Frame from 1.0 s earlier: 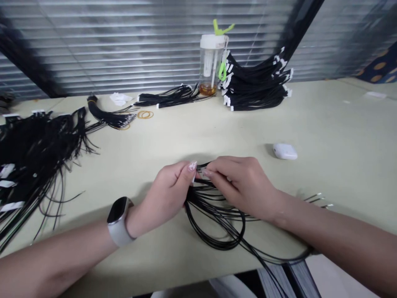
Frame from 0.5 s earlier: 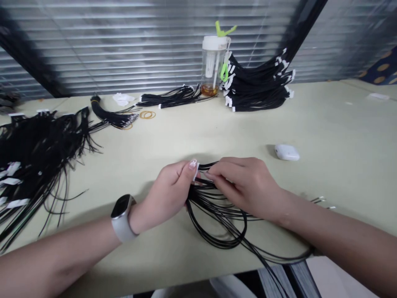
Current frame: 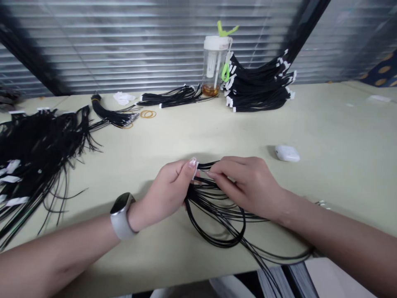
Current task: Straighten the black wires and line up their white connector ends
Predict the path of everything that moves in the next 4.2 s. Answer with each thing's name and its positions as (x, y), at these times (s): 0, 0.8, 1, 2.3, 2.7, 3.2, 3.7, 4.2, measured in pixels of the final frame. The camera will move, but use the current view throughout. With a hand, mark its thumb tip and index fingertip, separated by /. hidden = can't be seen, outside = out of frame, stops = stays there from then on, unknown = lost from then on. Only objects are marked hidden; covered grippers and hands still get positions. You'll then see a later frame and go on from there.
looped black wire bundle with white connectors: (213, 203) (213, 205) (214, 206) (216, 188) (217, 190) (215, 186) (214, 190) (215, 196)
left hand: (198, 160)/(197, 184) (200, 163)/(195, 186) (202, 164)/(194, 186) (192, 152)/(195, 168) (192, 153)/(195, 170) (191, 151)/(195, 168) (192, 153)/(195, 174) (195, 157)/(195, 180)
right hand: (216, 176)/(212, 179) (214, 176)/(209, 180) (212, 176)/(207, 180) (211, 184)/(228, 196) (214, 181)/(226, 192) (266, 118)/(258, 104) (221, 159)/(219, 162) (211, 165)/(210, 173)

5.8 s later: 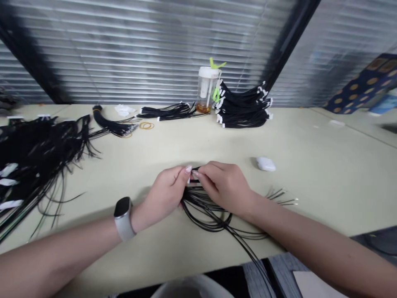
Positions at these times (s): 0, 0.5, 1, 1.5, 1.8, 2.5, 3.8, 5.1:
looped black wire bundle with white connectors: (206, 204) (205, 187) (203, 185) (206, 188) (205, 188) (205, 191) (205, 199) (206, 191)
left hand: (194, 168)/(191, 188) (185, 159)/(186, 176) (176, 159)/(181, 168) (181, 160)/(184, 175) (183, 158)/(186, 174) (186, 161)/(187, 178) (190, 165)/(186, 188) (187, 161)/(188, 177)
right hand: (200, 175)/(201, 181) (212, 163)/(216, 164) (212, 181)/(235, 192) (197, 189)/(201, 206) (207, 186)/(208, 195) (217, 164)/(207, 152) (207, 176)/(202, 182) (201, 187)/(208, 197)

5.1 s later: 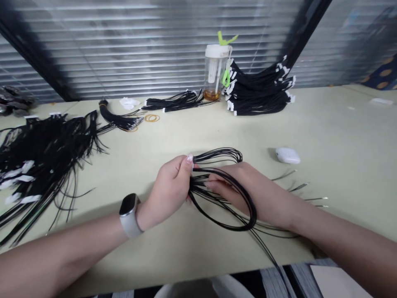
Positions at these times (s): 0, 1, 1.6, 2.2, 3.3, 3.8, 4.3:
looped black wire bundle with white connectors: (217, 189) (218, 187) (217, 195) (218, 198) (218, 201) (218, 196) (214, 183)
left hand: (194, 155)/(196, 173) (196, 155)/(197, 174) (198, 157)/(197, 181) (199, 159)/(196, 180) (200, 163)/(193, 185) (197, 158)/(195, 180) (185, 152)/(191, 165)
right hand: (211, 184)/(220, 195) (260, 125)/(252, 123) (221, 168)/(222, 176) (217, 172)/(217, 181) (217, 174)/(219, 183) (221, 166)/(223, 172) (224, 184)/(251, 196)

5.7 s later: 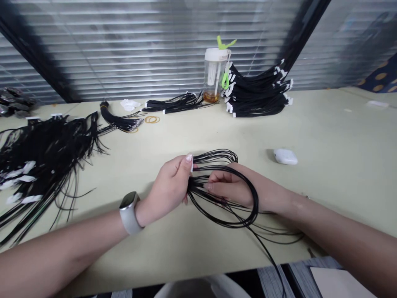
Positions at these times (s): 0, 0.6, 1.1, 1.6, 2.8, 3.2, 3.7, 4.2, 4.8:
looped black wire bundle with white connectors: (217, 188) (216, 187) (215, 195) (214, 196) (215, 185) (212, 185) (217, 185) (219, 182) (216, 190)
left hand: (195, 155)/(195, 173) (192, 154)/(194, 171) (195, 157)/(195, 181) (196, 158)/(197, 182) (190, 152)/(193, 173) (188, 153)/(191, 173) (194, 154)/(194, 176) (195, 155)/(195, 175) (197, 157)/(197, 181)
right hand: (209, 190)/(217, 199) (277, 124)/(270, 114) (216, 171)/(211, 173) (220, 170)/(218, 169) (223, 170)/(243, 167) (215, 189)/(228, 202) (217, 184)/(222, 195) (248, 143)/(246, 145) (234, 151)/(228, 145)

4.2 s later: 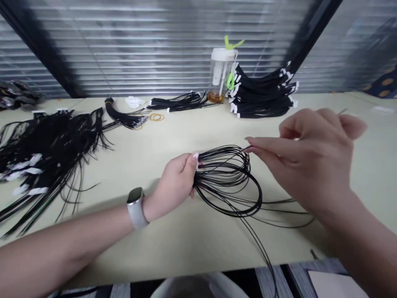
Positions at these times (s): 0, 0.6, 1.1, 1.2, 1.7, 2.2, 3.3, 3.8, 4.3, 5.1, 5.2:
looped black wire bundle with white connectors: (225, 180) (221, 188) (221, 193) (222, 194) (221, 194) (221, 195) (218, 176) (218, 179) (218, 182) (217, 193) (218, 193)
left hand: (200, 153)/(200, 173) (203, 155)/(202, 179) (204, 157)/(199, 181) (205, 157)/(199, 181) (205, 156)/(200, 180) (205, 158)/(200, 182) (187, 147)/(192, 163) (189, 150)/(192, 167) (190, 149)/(191, 170) (197, 153)/(193, 177) (198, 153)/(194, 177)
right hand: (255, 143)/(252, 144) (241, 150)/(235, 144) (219, 166)/(221, 175) (219, 166)/(222, 177) (218, 166)/(221, 178) (217, 168)/(217, 176) (227, 183)/(241, 196) (212, 191)/(214, 201) (215, 188)/(219, 199) (233, 164)/(230, 129) (232, 166)/(225, 140)

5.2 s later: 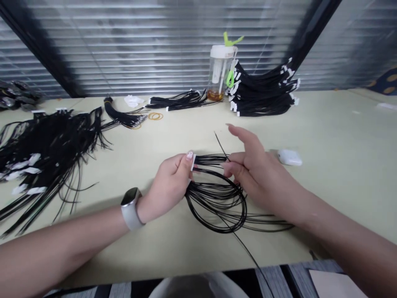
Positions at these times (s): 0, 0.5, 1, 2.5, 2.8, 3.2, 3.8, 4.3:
looped black wire bundle with white connectors: (215, 193) (214, 192) (214, 192) (214, 199) (214, 185) stops
left hand: (194, 153)/(190, 177) (195, 153)/(189, 177) (195, 152)/(188, 177) (198, 155)/(193, 179) (191, 149)/(186, 171) (190, 147)/(187, 170) (188, 147)/(187, 171) (189, 149)/(188, 173)
right hand: (229, 165)/(223, 139) (224, 164)/(222, 171) (222, 167)/(220, 174) (215, 171)/(216, 173) (221, 174)/(236, 171) (209, 195)/(218, 208) (228, 172)/(229, 179) (266, 134)/(267, 98)

